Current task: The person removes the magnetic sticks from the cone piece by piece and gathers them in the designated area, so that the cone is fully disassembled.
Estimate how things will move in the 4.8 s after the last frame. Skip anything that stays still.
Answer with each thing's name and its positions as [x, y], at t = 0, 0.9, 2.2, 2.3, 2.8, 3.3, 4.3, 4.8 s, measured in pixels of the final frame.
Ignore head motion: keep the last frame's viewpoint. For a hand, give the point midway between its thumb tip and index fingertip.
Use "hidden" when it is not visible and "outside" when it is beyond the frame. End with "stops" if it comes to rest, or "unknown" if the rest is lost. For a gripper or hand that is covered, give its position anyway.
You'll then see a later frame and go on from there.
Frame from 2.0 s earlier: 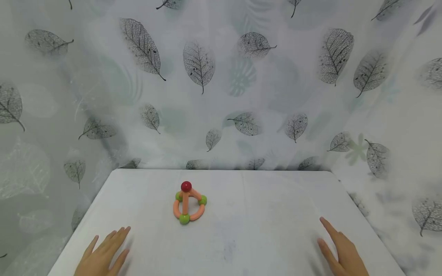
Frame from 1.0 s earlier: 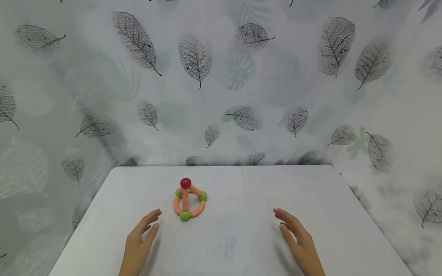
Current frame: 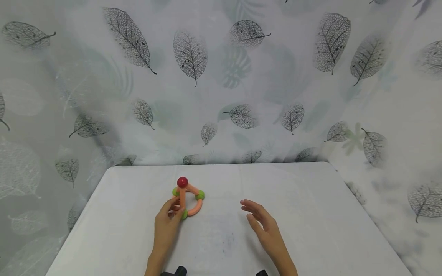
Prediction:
orange and green magnetic cone frame: [187, 202] [192, 206] [217, 224] stops
red magnetic ball: [182, 182] [188, 187] [216, 204] stops
left hand: [184, 204] [192, 207] [213, 223] [213, 223] [201, 209] [214, 208] unknown
right hand: [246, 208] [224, 199] [217, 201] [216, 204] [216, 207] [216, 207] stops

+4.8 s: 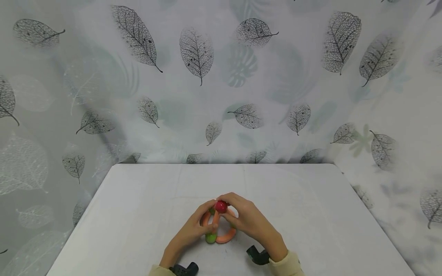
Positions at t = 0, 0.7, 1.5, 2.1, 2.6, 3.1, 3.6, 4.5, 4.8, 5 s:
red magnetic ball: [221, 206] [221, 208] [226, 203] [237, 193] [241, 193] [246, 196] [250, 199] stops
right hand: [221, 210] [220, 210] [225, 206] [237, 196] [240, 195] [246, 197] [251, 200] stops

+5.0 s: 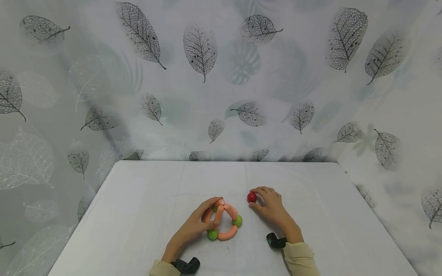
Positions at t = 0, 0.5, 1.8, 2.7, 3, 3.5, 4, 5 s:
orange and green magnetic cone frame: [222, 222] [222, 222] [222, 216] [222, 213] stops
straight orange magnetic stick: [231, 211] [231, 211] [230, 208] [230, 206] [231, 207] [236, 212] [239, 211] [249, 210]
left hand: [222, 210] [221, 209] [216, 215] [214, 215] [214, 215] [214, 215] [213, 212] [243, 221]
right hand: [252, 198] [253, 197] [235, 218] [235, 217] [235, 217] [236, 218] [237, 213] [249, 208]

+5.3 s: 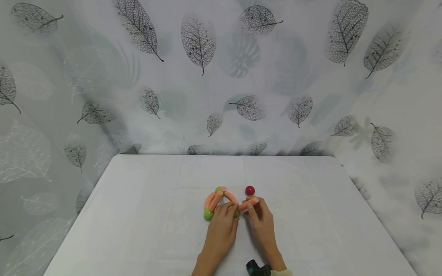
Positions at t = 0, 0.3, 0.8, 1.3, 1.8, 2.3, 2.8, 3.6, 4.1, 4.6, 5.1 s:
straight orange magnetic stick: [249, 204] [249, 203] [248, 204] [249, 204] [258, 197] [262, 191] [262, 189] [259, 192] stops
left hand: [240, 212] [240, 211] [241, 211] [242, 211] [241, 215] [238, 221] [230, 221] [215, 217] [221, 219] [214, 216] [213, 214]
right hand: [249, 202] [250, 201] [248, 202] [248, 203] [258, 195] [267, 184] [267, 182] [264, 186] [264, 185] [258, 179] [235, 186]

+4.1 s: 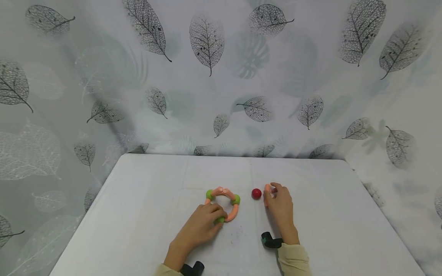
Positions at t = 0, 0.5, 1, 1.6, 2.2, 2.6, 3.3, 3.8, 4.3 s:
straight orange magnetic stick: [229, 194] [227, 194] [227, 193] [225, 197] [227, 199] [230, 200] [232, 203] [238, 207] [242, 208]
left hand: [227, 222] [220, 219] [219, 216] [215, 214] [212, 215] [216, 212] [230, 210] [236, 210] [236, 211]
right hand: [272, 188] [265, 181] [241, 188] [229, 202] [229, 205] [230, 206] [230, 205] [238, 204] [249, 205]

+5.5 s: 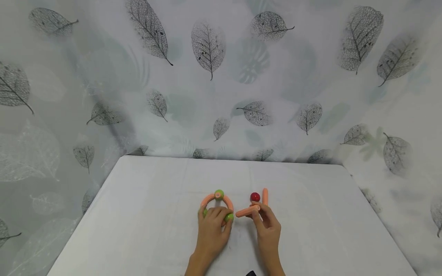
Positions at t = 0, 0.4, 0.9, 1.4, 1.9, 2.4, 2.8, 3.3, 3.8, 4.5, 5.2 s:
straight orange magnetic stick: [247, 211] [268, 204] [282, 201] [278, 204] [275, 206] stops
left hand: [234, 216] [227, 218] [224, 219] [226, 217] [225, 217] [222, 215] [225, 214] [222, 216] [227, 214] [224, 216] [224, 220]
right hand: [255, 208] [278, 203] [288, 204] [284, 208] [279, 211] [278, 211] [280, 209] [265, 210] [242, 206] [240, 206] [233, 210]

